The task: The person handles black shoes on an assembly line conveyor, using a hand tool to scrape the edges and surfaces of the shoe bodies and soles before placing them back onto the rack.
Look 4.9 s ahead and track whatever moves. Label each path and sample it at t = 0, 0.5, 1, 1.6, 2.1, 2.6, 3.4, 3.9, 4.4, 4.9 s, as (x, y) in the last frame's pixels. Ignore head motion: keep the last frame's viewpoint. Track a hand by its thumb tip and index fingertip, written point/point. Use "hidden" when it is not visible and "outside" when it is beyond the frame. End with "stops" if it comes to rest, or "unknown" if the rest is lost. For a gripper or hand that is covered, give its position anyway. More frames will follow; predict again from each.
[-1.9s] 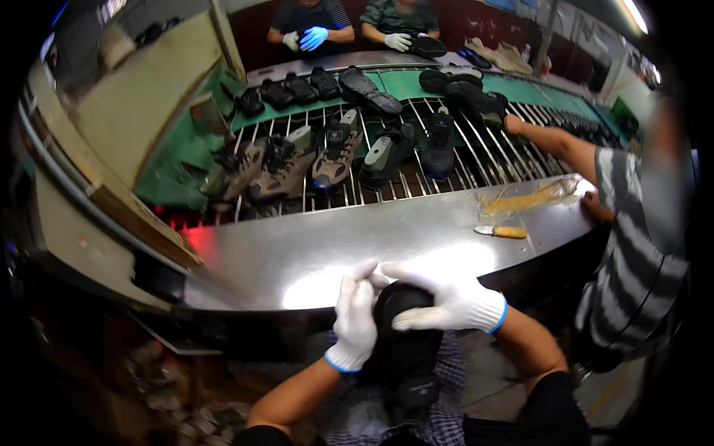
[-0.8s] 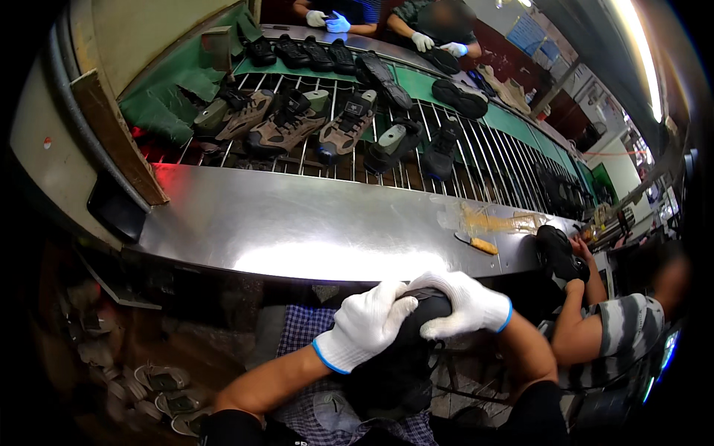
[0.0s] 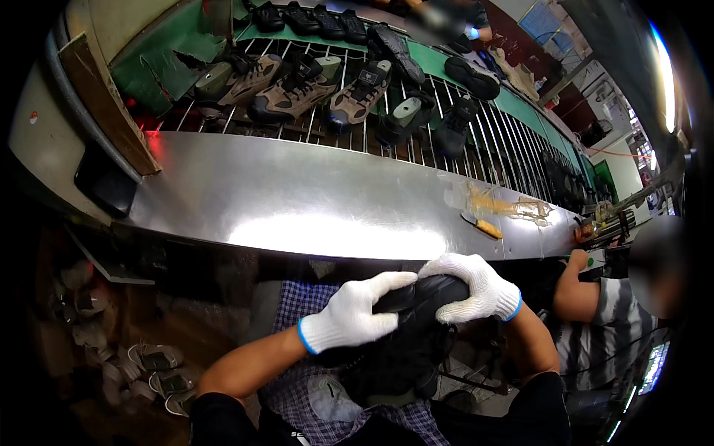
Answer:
black shoe with blue sole insert: (402, 334) (402, 330) (366, 319) (383, 325) (370, 321) (368, 339) (407, 267) (425, 228) (370, 146) (314, 201)
wooden-handled scraper knife: (482, 225) (482, 225) (482, 225) (482, 225) (482, 225) (482, 225) (482, 225) (482, 225) (477, 223) (430, 219)
left hand: (390, 318)/(407, 274) (342, 328)/(343, 287) (375, 249)/(385, 275) (387, 312)/(387, 294) (372, 361)/(362, 326) (364, 374)/(350, 328) (396, 322)/(379, 220) (442, 277)/(457, 242) (351, 203)/(321, 133) (299, 264)/(262, 234)
right hand: (433, 324)/(422, 278) (447, 289)/(458, 257) (376, 368)/(384, 317) (373, 372)/(388, 331) (372, 370)/(389, 318) (390, 370)/(385, 340) (432, 261)/(414, 220) (475, 246)/(488, 222) (477, 233)/(476, 221) (430, 228)/(419, 220)

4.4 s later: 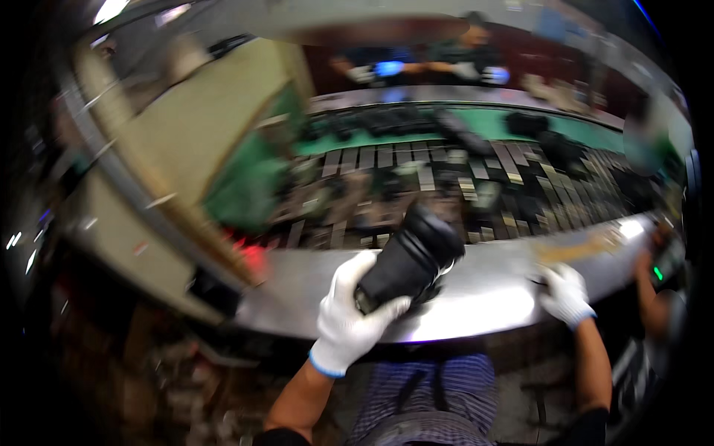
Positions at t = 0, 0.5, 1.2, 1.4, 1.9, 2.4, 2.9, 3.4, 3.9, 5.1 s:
black shoe with blue sole insert: (411, 262) (398, 297) (414, 289) (408, 285) (403, 289) (395, 293) (394, 290) (386, 272) (461, 304) (407, 313)
wooden-handled scraper knife: (543, 279) (493, 292) (428, 300) (400, 314) (399, 323) (425, 303) (418, 312) (480, 298) stops
left hand: (404, 305)/(371, 263) (381, 348)/(349, 329) (385, 328)/(373, 281) (382, 327)/(372, 279) (380, 329)/(377, 281) (406, 307)/(392, 257) (389, 317)/(376, 273) (365, 304)/(330, 281) (472, 341)/(473, 305) (426, 360)/(438, 347)
right hand: (544, 288)/(543, 276) (494, 299)/(486, 293) (419, 289)/(414, 296) (392, 315)/(399, 325) (403, 335)/(402, 321) (422, 316)/(427, 314) (427, 317)/(433, 310) (423, 296)/(426, 253) (509, 291)/(517, 270) (425, 299)/(442, 299)

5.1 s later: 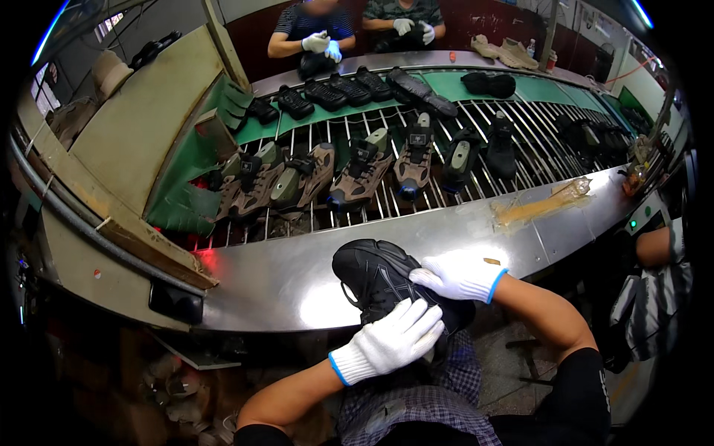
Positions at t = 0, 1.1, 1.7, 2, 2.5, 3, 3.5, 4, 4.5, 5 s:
black shoe with blue sole insert: (390, 288) (551, 162) (530, 116) (530, 116) (530, 116) (530, 116) (530, 116) hidden hidden hidden
black rubber sole: (424, 93) (424, 93) (424, 93) (424, 93) (424, 93) (426, 88) (443, 92) stops
black rubber sole: (350, 89) (350, 89) (350, 89) (350, 89) (350, 89) (350, 89) (350, 89) (352, 84) (340, 73) (252, 185)
black rubber sole: (374, 84) (374, 84) (374, 84) (374, 84) (374, 84) (374, 84) (374, 84) (374, 78) (379, 79) (322, 246)
left hand: (426, 339)/(436, 323) (199, 322)/(183, 322) (219, 364)/(225, 356) (298, 383)/(308, 380) (321, 385)/(324, 383) (283, 277)/(278, 263) (279, 170)/(277, 166) (360, 111)/(351, 93) (338, 98)/(330, 82) (261, 258)/(244, 221)
right hand: (413, 275)/(429, 272) (554, 189)/(552, 173) (356, 358)/(347, 337) (342, 430)/(340, 420) (352, 417)/(340, 403) (451, 116)/(454, 95) (449, 92)/(458, 76) (390, 104)/(384, 96) (387, 103)/(394, 100) (358, 316)/(346, 299)

